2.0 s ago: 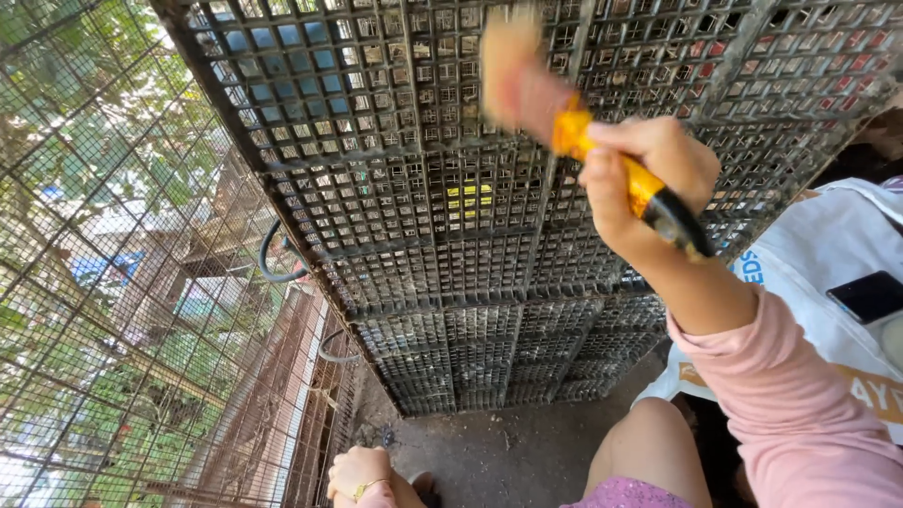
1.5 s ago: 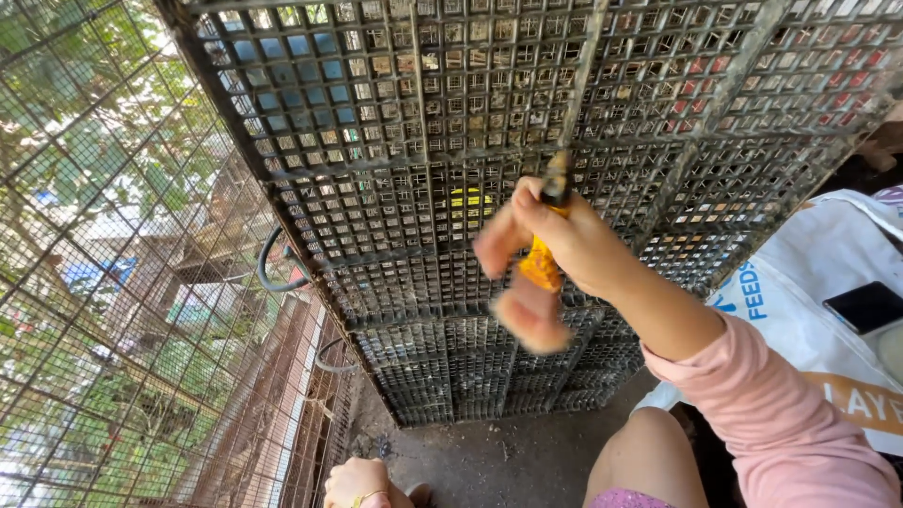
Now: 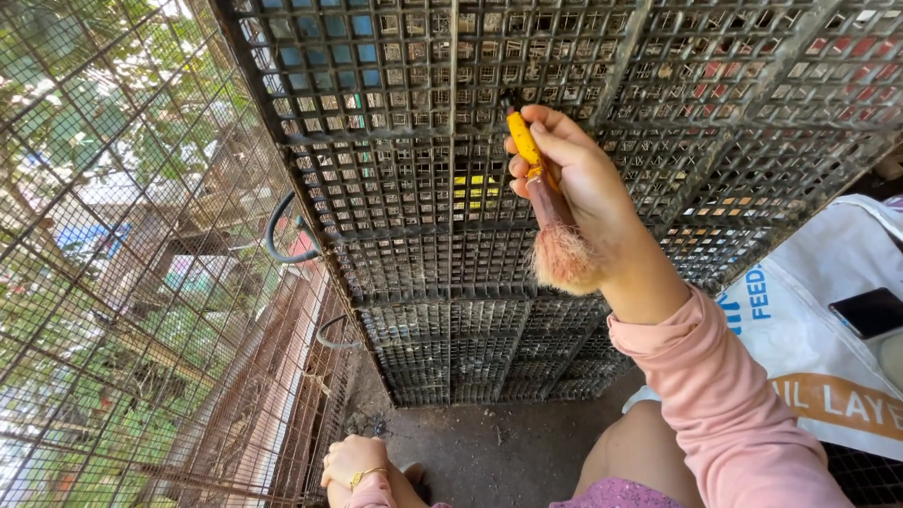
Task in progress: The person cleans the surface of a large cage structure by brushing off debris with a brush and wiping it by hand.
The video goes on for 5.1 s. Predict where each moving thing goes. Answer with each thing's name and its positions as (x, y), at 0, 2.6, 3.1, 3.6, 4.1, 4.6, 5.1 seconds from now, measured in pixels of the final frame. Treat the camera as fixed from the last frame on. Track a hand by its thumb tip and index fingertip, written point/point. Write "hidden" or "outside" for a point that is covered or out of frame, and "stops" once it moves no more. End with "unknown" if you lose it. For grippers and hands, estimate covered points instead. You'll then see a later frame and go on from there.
yellow-handled paintbrush: (542, 186) (642, 71) (659, 82) (600, 359) (572, 396) (550, 351) (550, 355)
right hand: (533, 128)/(523, 115) outside/(670, 53) (638, 42)/(651, 72) (603, 325)/(598, 348) (571, 351)/(565, 351) (560, 306)/(547, 319) (557, 305)/(544, 317)

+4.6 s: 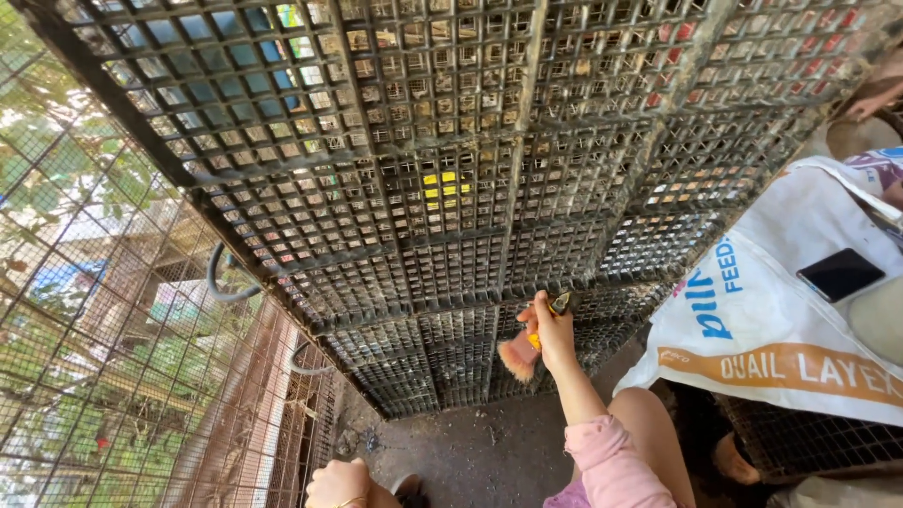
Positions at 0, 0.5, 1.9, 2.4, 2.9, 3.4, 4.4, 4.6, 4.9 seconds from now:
yellow-handled paintbrush: (533, 339) (534, 342) (607, 331) (612, 200) (600, 188) (603, 197) (634, 202) (604, 203) (635, 197)
left hand: (353, 458)/(336, 477) (357, 456)/(339, 475) (430, 473)/(369, 501) (351, 459)/(339, 473) stops
right hand: (538, 293)/(527, 307) (536, 292)/(524, 306) (631, 305)/(604, 308) (636, 255)/(627, 215) (579, 246)/(587, 212) (607, 255)/(610, 222) (612, 259)/(627, 220) (613, 260)/(619, 224) (628, 254)/(639, 223)

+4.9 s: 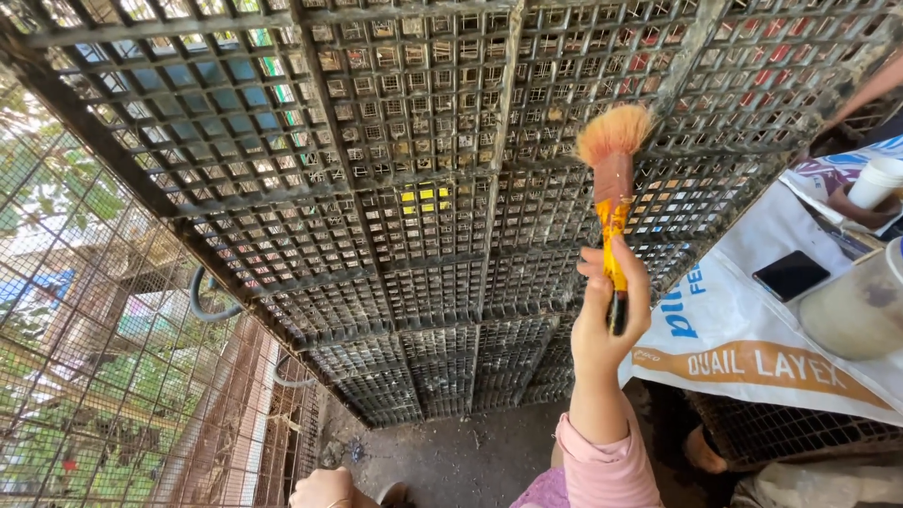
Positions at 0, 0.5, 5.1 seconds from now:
yellow-handled paintbrush: (612, 219) (611, 216) (660, 191)
right hand: (605, 275)/(616, 245) (591, 278)/(625, 278) (647, 261)/(667, 260)

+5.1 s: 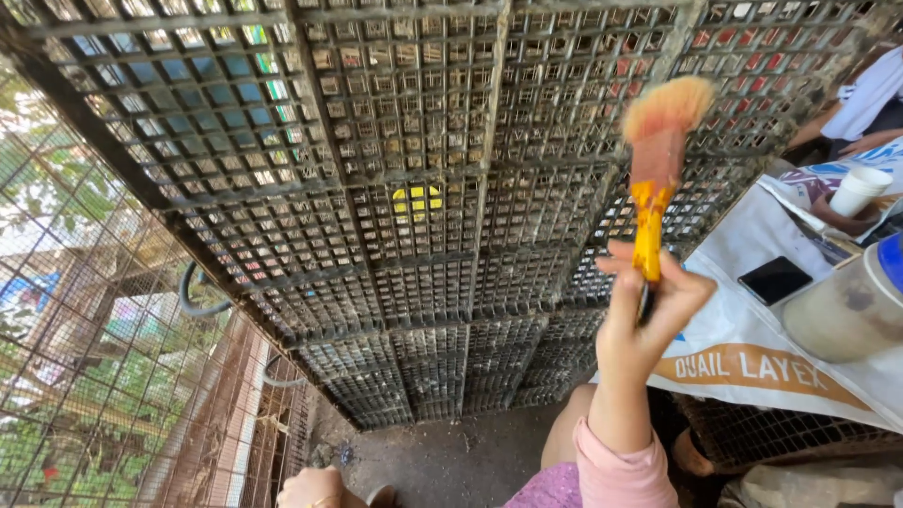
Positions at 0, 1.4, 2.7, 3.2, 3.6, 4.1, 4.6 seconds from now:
yellow-handled paintbrush: (650, 202) (563, 243) (520, 271) stops
left hand: (330, 471)/(331, 500) (477, 159)/(468, 152) (491, 168)/(479, 178) (461, 120)/(469, 127) (479, 119)/(488, 88) (488, 135)/(490, 133) (485, 118)/(485, 125)
right hand: (637, 272)/(657, 270) (606, 276)/(608, 277) (534, 305)/(522, 278) (531, 306)/(520, 280) (529, 310)/(520, 283) (525, 314)/(517, 286) (534, 314)/(523, 289)

